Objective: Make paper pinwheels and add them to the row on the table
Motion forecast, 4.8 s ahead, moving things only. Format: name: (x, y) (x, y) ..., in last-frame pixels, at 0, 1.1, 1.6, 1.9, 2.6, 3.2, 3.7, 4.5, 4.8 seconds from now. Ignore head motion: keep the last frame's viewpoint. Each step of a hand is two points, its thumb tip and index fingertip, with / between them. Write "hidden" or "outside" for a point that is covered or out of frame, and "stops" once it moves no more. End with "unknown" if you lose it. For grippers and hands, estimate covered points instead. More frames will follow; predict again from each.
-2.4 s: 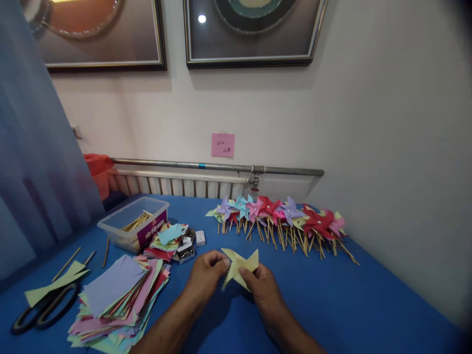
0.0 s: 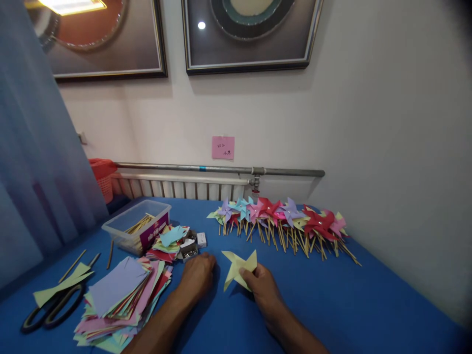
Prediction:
left hand: (207, 267)/(213, 270) (214, 262)/(217, 267) (231, 267)/(234, 273) (233, 271)/(233, 279) (235, 270)/(236, 276) (232, 267)/(234, 274) stops

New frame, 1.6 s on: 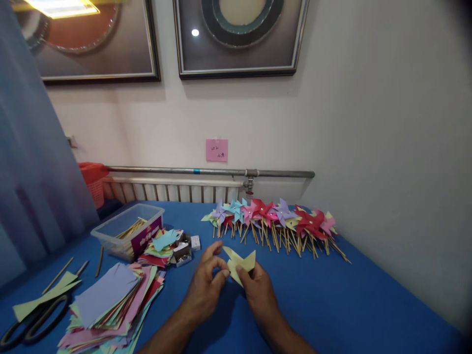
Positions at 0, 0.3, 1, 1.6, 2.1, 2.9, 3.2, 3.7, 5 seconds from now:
pale yellow paper pinwheel: (239, 265) (238, 263) (237, 268) (235, 268) (235, 269) (232, 270) stops

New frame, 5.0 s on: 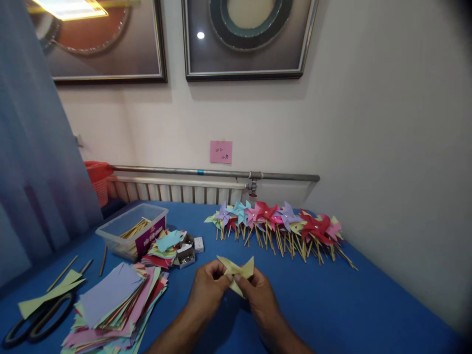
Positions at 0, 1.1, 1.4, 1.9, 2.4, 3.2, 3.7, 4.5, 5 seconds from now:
left hand: (233, 274)/(227, 279) (235, 273)/(227, 278) (232, 266)/(228, 274) (231, 268)/(228, 276) (232, 271)/(228, 276) (229, 270)/(226, 267) (224, 264)/(223, 263) (234, 281)/(234, 274) (234, 280)/(234, 276)

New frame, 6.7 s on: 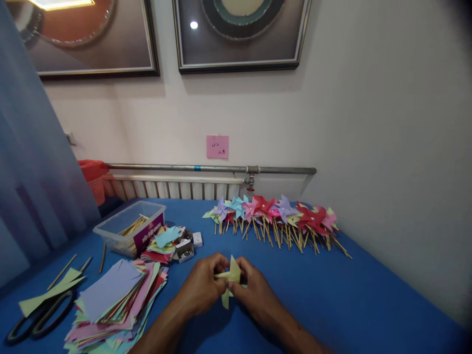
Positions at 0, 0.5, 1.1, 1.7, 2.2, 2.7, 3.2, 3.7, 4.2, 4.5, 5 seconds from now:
pale yellow paper pinwheel: (229, 278) (229, 278) (226, 263) (233, 266) (233, 267) (232, 268) (236, 263) (235, 267) stops
left hand: (223, 282)/(232, 274) (227, 280)/(231, 270) (225, 264)/(222, 255) (236, 268)/(228, 259) (228, 256)/(224, 266) (231, 261)/(225, 268) (225, 254)/(222, 258) (232, 262)/(227, 270) (232, 273)/(241, 266) stops
right hand: (228, 283)/(227, 275) (228, 276)/(231, 270) (237, 264)/(231, 260) (230, 266)/(231, 266) (232, 267)/(235, 268) (233, 267)/(235, 269) (237, 263)/(238, 268) (237, 269)/(240, 278) (234, 271)/(236, 277) (235, 271)/(236, 276) (235, 268)/(236, 274)

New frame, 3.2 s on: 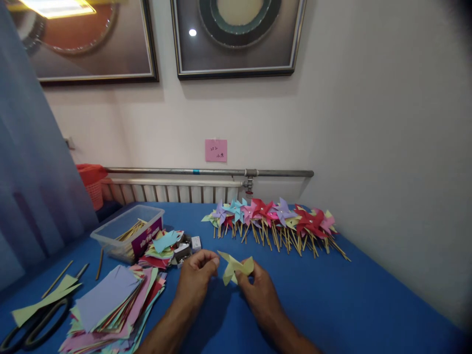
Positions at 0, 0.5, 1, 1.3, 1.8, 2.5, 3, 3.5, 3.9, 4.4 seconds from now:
left hand: (223, 259)/(220, 262) (230, 267)/(225, 275) (231, 278)/(240, 271) (228, 275)/(240, 270) (228, 278)/(241, 273) (226, 276)/(237, 268) (222, 266)/(223, 273) (228, 267)/(224, 275) (228, 266)/(224, 275) unknown
right hand: (236, 268)/(237, 273) (236, 273)/(239, 283) (233, 276)/(235, 282) (234, 276)/(234, 281) (234, 272)/(235, 279) (234, 273)/(230, 274) (233, 268)/(229, 266) (232, 273)/(226, 271) (231, 273)/(225, 274) (232, 271)/(229, 269)

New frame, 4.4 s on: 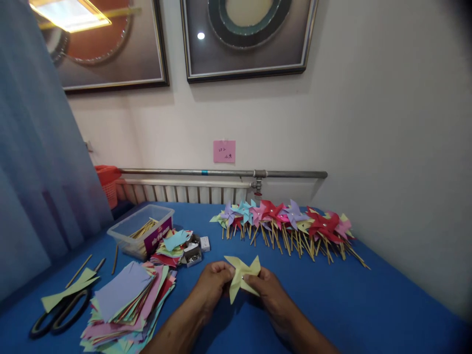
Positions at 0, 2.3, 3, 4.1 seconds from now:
pale yellow paper pinwheel: (241, 275) (242, 275) (251, 265) (251, 263)
thin wooden stick: hidden hidden (207, 234) (225, 254)
right hand: (241, 273)/(238, 270) (241, 274)/(238, 272) (250, 263)/(249, 263) (249, 263)/(248, 260)

